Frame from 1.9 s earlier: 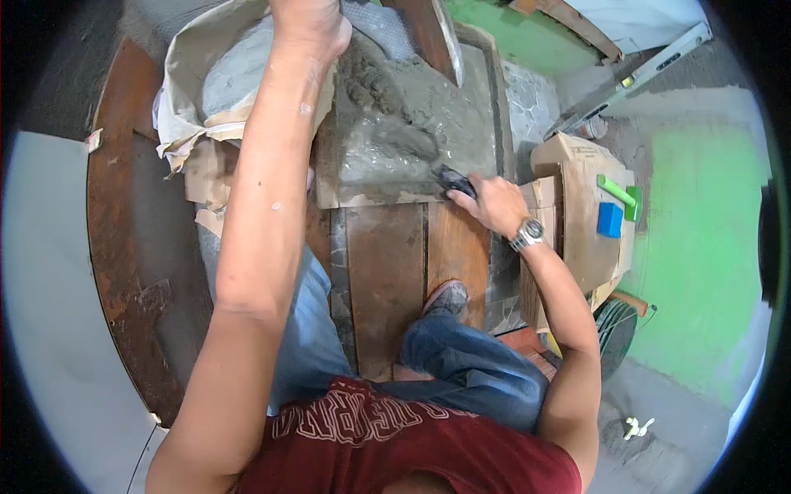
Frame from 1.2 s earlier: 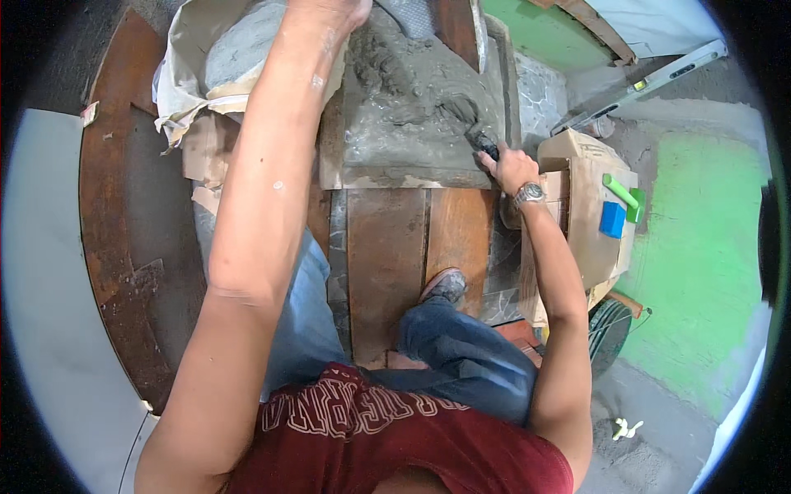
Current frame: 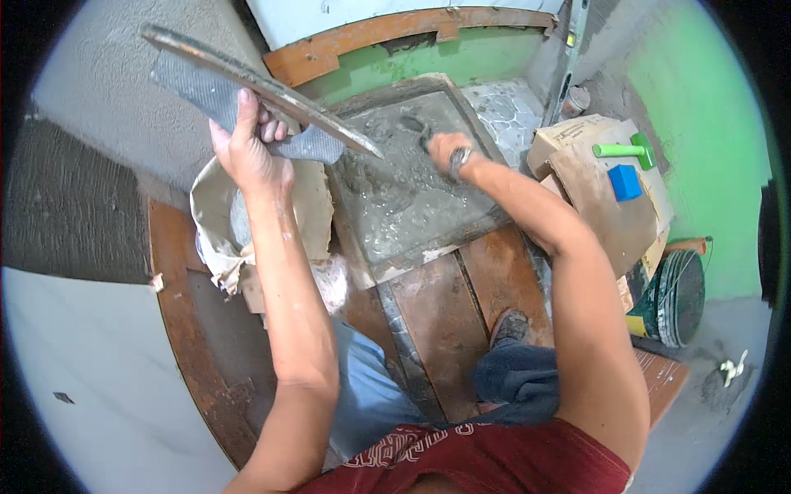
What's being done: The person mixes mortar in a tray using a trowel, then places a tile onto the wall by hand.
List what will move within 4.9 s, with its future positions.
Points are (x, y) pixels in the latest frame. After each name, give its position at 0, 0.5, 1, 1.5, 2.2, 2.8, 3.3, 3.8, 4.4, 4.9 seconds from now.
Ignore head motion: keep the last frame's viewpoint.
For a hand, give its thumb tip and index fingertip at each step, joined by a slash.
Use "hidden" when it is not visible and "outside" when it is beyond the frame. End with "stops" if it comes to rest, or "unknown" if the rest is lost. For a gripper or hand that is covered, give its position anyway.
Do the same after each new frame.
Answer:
black-handled mason's trowel: (420, 131) (411, 110) (449, 112) (462, 140) (479, 169) (431, 189) (416, 150) (410, 162) (417, 219) (421, 181)
rectangular plastering float: (257, 96) (263, 91) (253, 93) (262, 95) (281, 99) (282, 107) (310, 105) (318, 101) (303, 108) (300, 108)
left hand: (245, 92)/(241, 93) (248, 89)/(242, 90) (228, 95)/(225, 102) (233, 90)/(231, 97) (242, 87)/(239, 93) (245, 90)/(241, 95) (254, 78)/(250, 80) (267, 77)/(263, 79) (248, 79)/(244, 79) (243, 80)/(240, 81)
right hand: (437, 152)/(440, 153) (438, 117)/(441, 117) (483, 130)/(488, 123) (490, 162)/(499, 148) (484, 192)/(504, 193) (448, 189)/(457, 188) (428, 170)/(449, 164) (424, 179)/(446, 170) (426, 233)/(450, 238) (432, 191)/(454, 188)

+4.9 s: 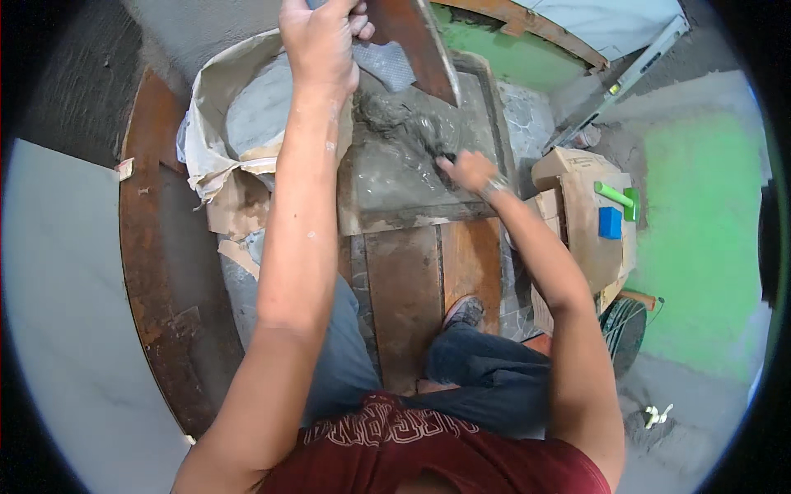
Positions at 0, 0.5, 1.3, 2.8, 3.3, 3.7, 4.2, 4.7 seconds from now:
black-handled mason's trowel: (433, 148) (459, 98) (424, 85) (502, 143) (495, 152) (457, 180) (436, 150) (441, 118)
rectangular plastering float: (398, 27) (348, 8) outside (392, 13) (402, 26) (386, 22) (382, 26) (388, 33)
right hand: (442, 162)/(461, 166) (494, 118)/(497, 122) (430, 90)/(432, 94) (512, 174)/(521, 174) (501, 187)/(514, 187) (449, 200)/(457, 207) (452, 165)/(457, 162) (440, 131)/(460, 132)

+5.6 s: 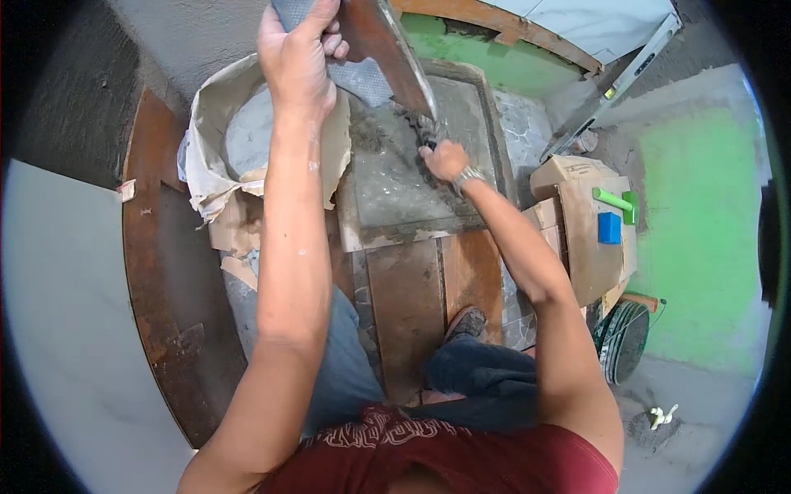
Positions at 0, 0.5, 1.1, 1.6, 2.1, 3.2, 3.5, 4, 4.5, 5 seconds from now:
black-handled mason's trowel: (425, 136) (390, 160) (424, 110) (435, 144) (433, 143) (469, 157) (491, 158) (436, 157) (452, 186) (429, 177)
rectangular plastering float: (373, 40) (352, 37) (306, 13) (292, 6) (317, 8) (350, 19) (367, 33) (355, 30) (363, 32) (363, 38)
left hand: outside/(317, 1) outside/(303, 3) outside outside outside outside outside/(316, 2) outside outside outside
right hand: (420, 149)/(441, 157) (387, 169)/(398, 200) (459, 127)/(460, 126) (479, 155)/(477, 153) (461, 148)/(462, 147) (471, 174)/(479, 172) (494, 191)/(501, 196) (437, 163)/(446, 173) (459, 203)/(468, 217) (437, 178)/(450, 194)

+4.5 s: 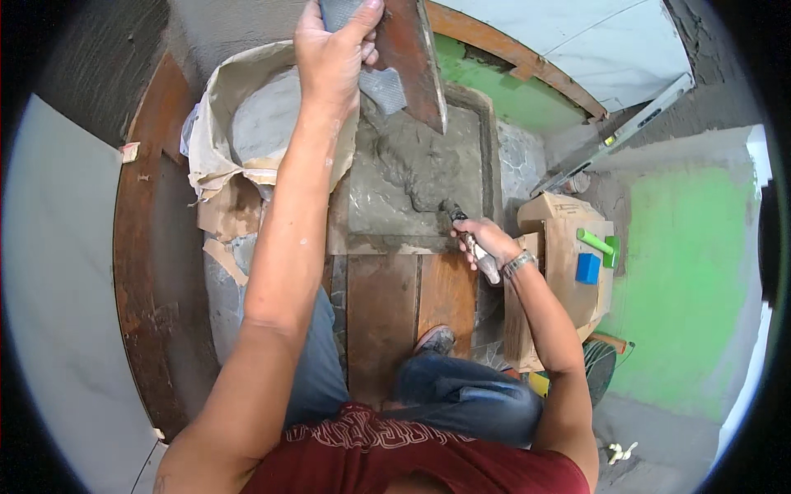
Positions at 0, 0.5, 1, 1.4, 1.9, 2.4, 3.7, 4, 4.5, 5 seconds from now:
black-handled mason's trowel: (447, 207) (427, 195) (418, 187) (411, 188) (441, 210) (453, 186) (470, 198) (470, 192) (529, 177) (460, 200)
rectangular plastering float: (399, 47) (397, 52) (400, 54) (393, 50) (425, 91) (430, 74) (427, 132) (447, 152) (430, 103) (368, 87)
left hand: (374, 4)/(354, 2) (377, 5)/outside (379, 5)/(362, 1) (388, 16)/(360, 14) (440, 71)/(402, 48) (431, 109)/(400, 72) (428, 149)/(420, 110) (443, 169)/(435, 122) (432, 117)/(414, 90) (372, 120)/(368, 109)
right hand: (451, 224)/(458, 239) (434, 197)/(444, 214) (425, 199)/(436, 212) (417, 197)/(427, 213) (451, 230)/(470, 226) (460, 209)/(474, 205) (499, 224)/(499, 220) (495, 218)/(497, 212) (527, 217)/(534, 215) (465, 264)/(474, 256)

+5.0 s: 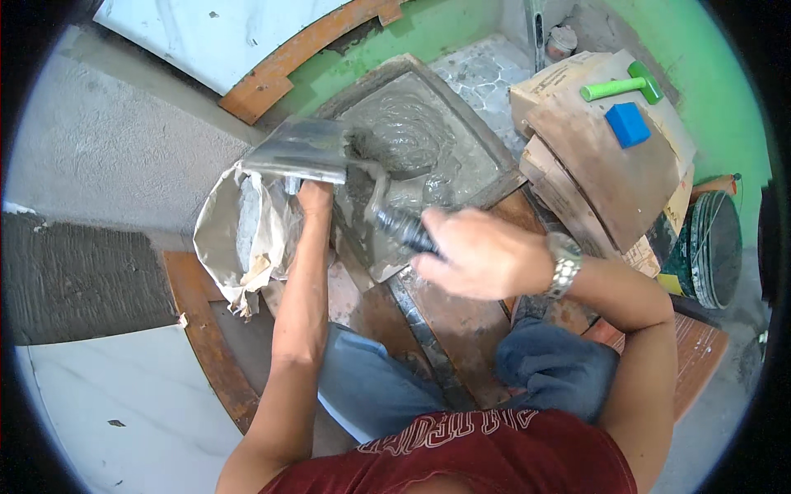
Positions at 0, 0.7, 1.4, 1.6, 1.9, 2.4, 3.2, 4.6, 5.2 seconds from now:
black-handled mason's trowel: (376, 198) (362, 168) (439, 249) (428, 276) (472, 205) (471, 212) (457, 152) (436, 163) (427, 185)
rectangular plastering float: (299, 151) (298, 134) (334, 134) (337, 138) (328, 137) (311, 135) (302, 127) (266, 155) (262, 162)
left hand: (324, 169)/(317, 163) (329, 141)/(294, 140) (300, 135)/(289, 135) (297, 138)/(286, 133) (289, 134)/(294, 141) (274, 137)/(264, 131) (277, 136)/(284, 139) (207, 141)/(207, 138) (198, 151)/(201, 150)
right hand: (422, 249)/(443, 229) (366, 220)/(382, 223) (458, 281)/(470, 266) (451, 303)/(466, 287) (490, 241)/(508, 226) (495, 218)/(509, 198) (478, 166)/(499, 150) (456, 175)/(483, 160) (432, 199)/(454, 179)

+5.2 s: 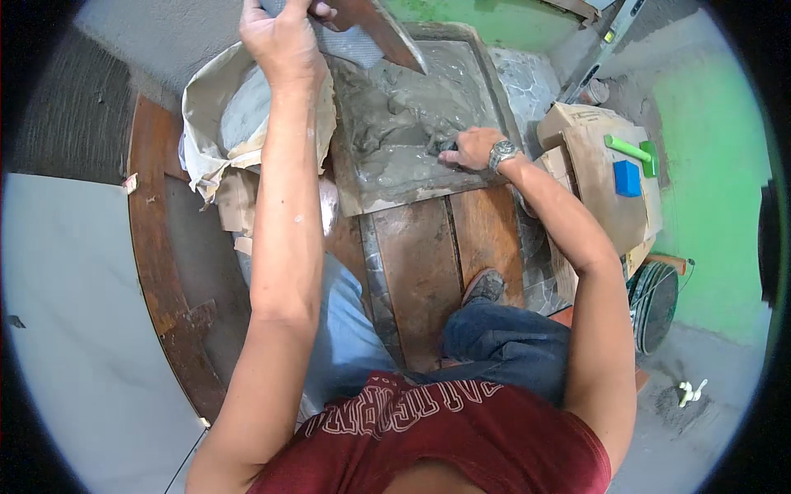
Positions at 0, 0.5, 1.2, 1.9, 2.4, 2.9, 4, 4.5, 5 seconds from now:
black-handled mason's trowel: (442, 141) (439, 128) (388, 122) (384, 115) (389, 103) (372, 114) (418, 166) (416, 140) (462, 145)
rectangular plastering float: (365, 25) (357, 16) (373, 27) (264, 14) (278, 12) (305, 13) (348, 31) (347, 26) (364, 36)
left hand: outside outside outside (245, 4)/outside (257, 2)/outside outside outside outside (277, 1)/outside
right hand: (444, 155)/(466, 147) (452, 150)/(472, 159) (388, 146)/(399, 152) (387, 145)/(404, 155) (390, 127)/(393, 130) (368, 134)/(383, 146) (436, 176)/(456, 167) (431, 158)/(457, 162) (478, 158)/(499, 151)

